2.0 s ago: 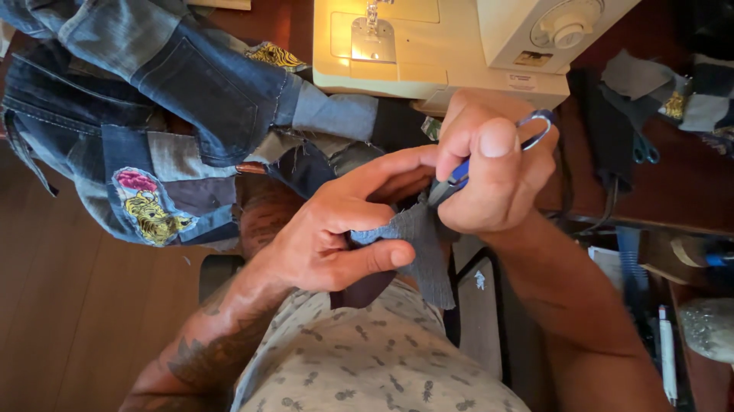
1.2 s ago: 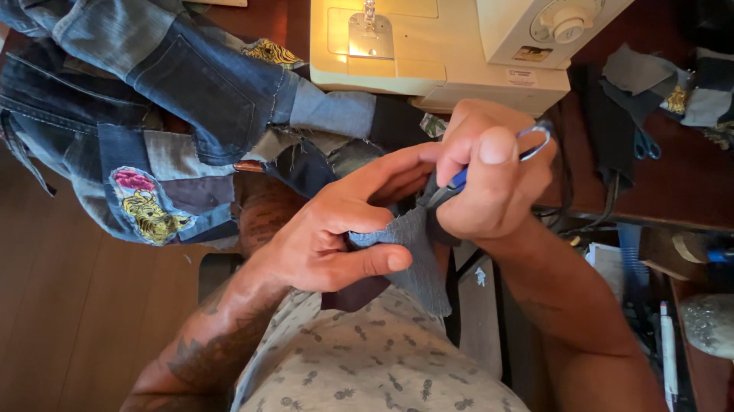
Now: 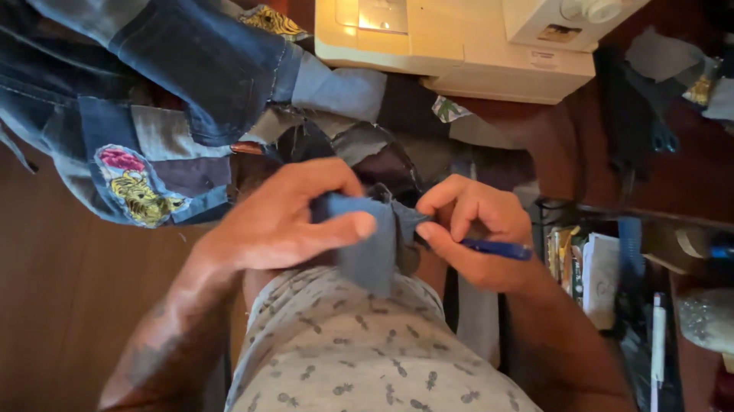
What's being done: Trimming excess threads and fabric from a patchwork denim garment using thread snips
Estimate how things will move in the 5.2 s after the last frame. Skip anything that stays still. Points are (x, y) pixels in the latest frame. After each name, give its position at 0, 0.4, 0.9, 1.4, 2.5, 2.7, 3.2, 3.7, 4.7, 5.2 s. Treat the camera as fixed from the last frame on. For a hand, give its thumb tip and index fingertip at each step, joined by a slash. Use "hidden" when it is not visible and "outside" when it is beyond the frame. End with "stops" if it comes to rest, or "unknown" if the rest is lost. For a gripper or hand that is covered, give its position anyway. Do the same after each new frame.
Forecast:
blue thread snips: (493, 247) (514, 238) (528, 206) (444, 172) (478, 181) (488, 185) (498, 187) (498, 190) (484, 201) (488, 206)
patchwork denim fabric: (378, 243) (394, 231) (399, 248) (391, 257) (396, 265) (396, 264) (397, 271) (397, 276) (395, 277) (389, 282)
left hand: (369, 233)/(367, 227) (372, 239)/(373, 254) (385, 230)/(376, 247) (383, 229)/(364, 236) (396, 239)/(387, 252) (390, 238)/(380, 255) (395, 244)/(378, 261) (391, 247)/(377, 263) (391, 250)/(378, 263) (383, 260)/(374, 272)
right hand: (421, 226)/(460, 245) (443, 209)/(482, 231) (544, 177)/(497, 205) (449, 132)/(428, 183) (512, 135)/(460, 188) (525, 146)/(459, 184) (542, 152)/(464, 181) (539, 156)/(461, 188) (533, 177)/(453, 192) (537, 186)/(455, 196)

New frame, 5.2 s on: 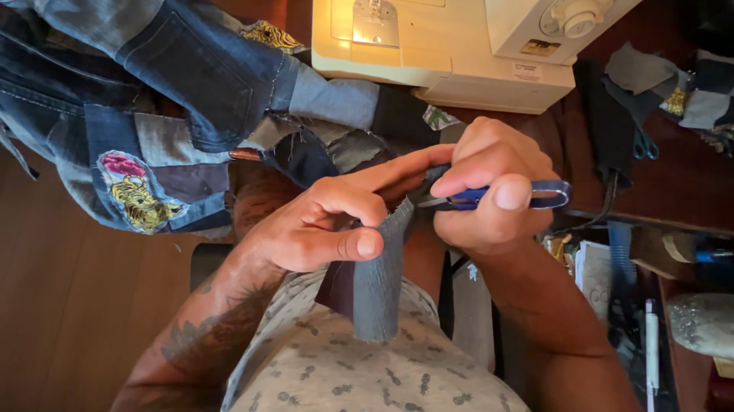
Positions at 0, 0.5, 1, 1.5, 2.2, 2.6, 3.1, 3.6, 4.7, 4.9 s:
blue thread snips: (473, 197) (495, 202) (505, 230) (518, 198) (517, 176) (477, 183) (471, 192) (480, 197) (489, 196) (479, 204)
patchwork denim fabric: (381, 268) (364, 250) (387, 215) (397, 226) (413, 226) (416, 220) (416, 219) (421, 219) (427, 222) (425, 225)
left hand: (375, 244)/(367, 261) (350, 228)/(349, 247) (408, 227)/(408, 196) (383, 213)/(371, 233) (392, 216)/(383, 228) (399, 214)/(393, 225) (405, 215)/(405, 221) (404, 225)/(405, 230) (409, 240)/(399, 243) (409, 241)/(398, 244)
right hand: (514, 173)/(443, 190) (433, 191)/(463, 202) (428, 211)/(481, 227) (438, 200)/(492, 210) (468, 147)/(442, 186) (511, 156)/(443, 183) (511, 178)/(443, 187) (524, 183)/(448, 192) (528, 181)/(453, 201) (516, 187)/(448, 203)

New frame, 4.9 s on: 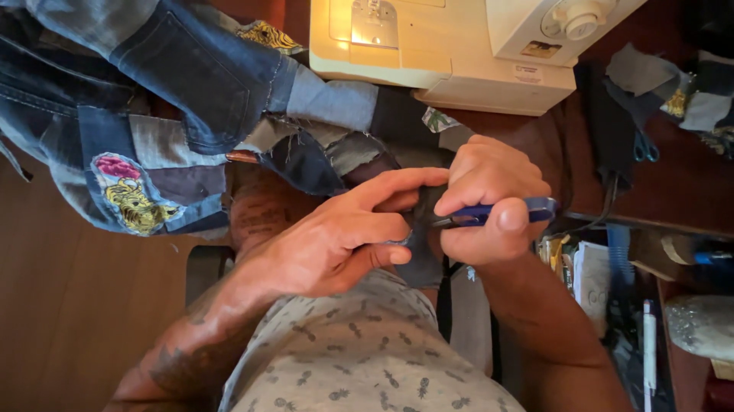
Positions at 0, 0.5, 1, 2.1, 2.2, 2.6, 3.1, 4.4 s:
blue thread snips: (477, 214) (475, 215) (477, 222) (472, 227) (473, 227) (473, 228) (469, 233) (438, 194)
patchwork denim fabric: (422, 233) (422, 234) (419, 237) (415, 246) (415, 246) (415, 249) (414, 251) (365, 209)
left hand: (406, 250)/(395, 252) (405, 250)/(388, 253) (404, 251)/(387, 255) (400, 258)/(385, 266) (400, 261)/(392, 270) (397, 266)/(383, 274) (394, 270)/(387, 275) (384, 171)/(386, 187)
right hand: (515, 199)/(446, 211) (513, 195)/(449, 216) (515, 212)/(445, 216) (508, 215)/(441, 221) (510, 214)/(446, 225) (514, 220)/(440, 219) (510, 218)/(444, 231) (389, 218)/(437, 215)

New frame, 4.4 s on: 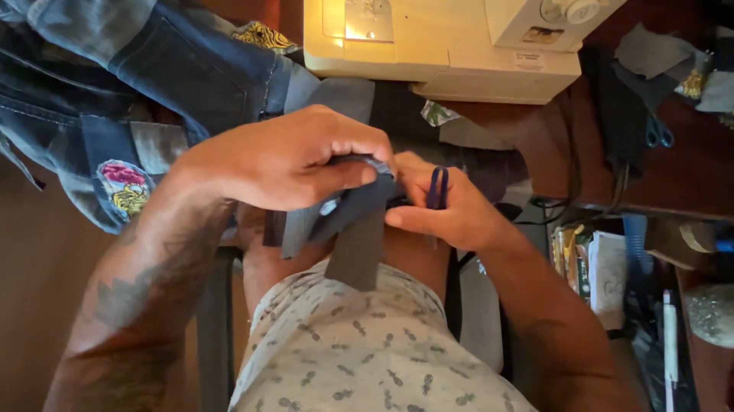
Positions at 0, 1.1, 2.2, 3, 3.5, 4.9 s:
blue thread snips: (437, 192) (496, 191) (507, 190) (504, 191) (496, 195) (502, 182)
patchwork denim fabric: (362, 211) (407, 232) (421, 218) (423, 226) (424, 227) (406, 193)
left hand: (378, 172)/(382, 188) (382, 214)/(376, 228) (398, 219)/(415, 220) (402, 220)/(420, 225) (405, 222)/(417, 228) (378, 167)/(380, 181)
right hand: (389, 218)/(437, 213) (527, 149)/(489, 186) (570, 174)/(468, 176) (561, 176)/(468, 178) (552, 175)/(465, 185) (456, 180)/(460, 180)

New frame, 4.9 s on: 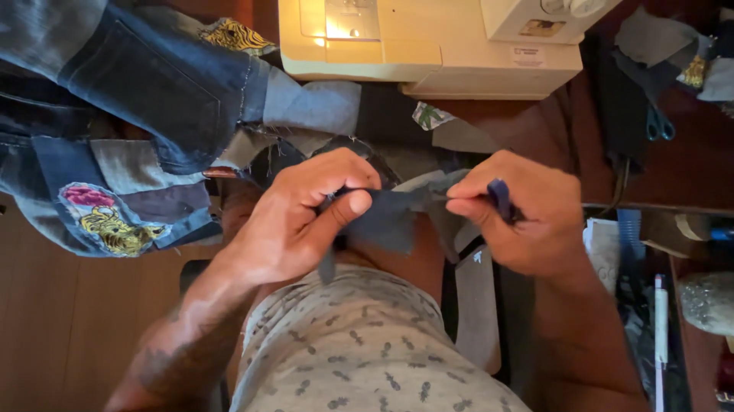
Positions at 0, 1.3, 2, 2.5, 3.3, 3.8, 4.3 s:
blue thread snips: (500, 199) (493, 223) (495, 226) (477, 245) (433, 224) stops
patchwork denim fabric: (396, 215) (420, 240) (418, 238) (406, 186) (404, 155) (404, 159) (408, 161)
left hand: (364, 194)/(368, 204) (399, 245)/(386, 244) (410, 228)/(397, 229) (378, 204)/(363, 209) (375, 196)/(375, 201) (376, 200)/(372, 206) (378, 200)/(381, 205)
right hand: (450, 198)/(455, 196) (516, 195)/(469, 213) (530, 228)/(476, 186) (457, 272)/(430, 219) (406, 227)/(414, 194) (402, 218)/(406, 196) (408, 218)/(405, 200)

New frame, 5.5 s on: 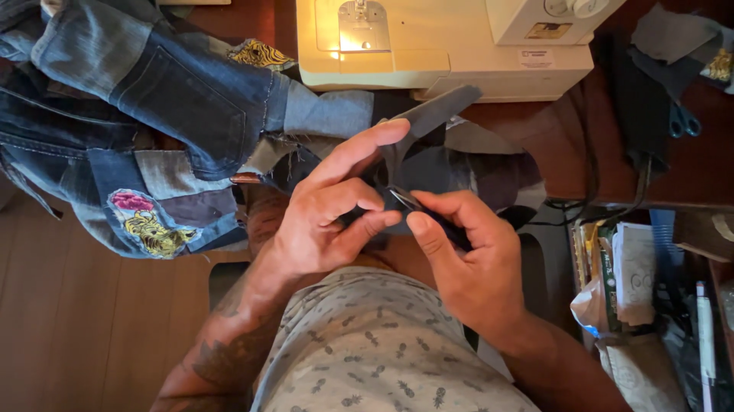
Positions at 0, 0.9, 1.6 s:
left hand: (391, 213)/(379, 216) (396, 226)/(379, 230) (397, 230)/(383, 232)

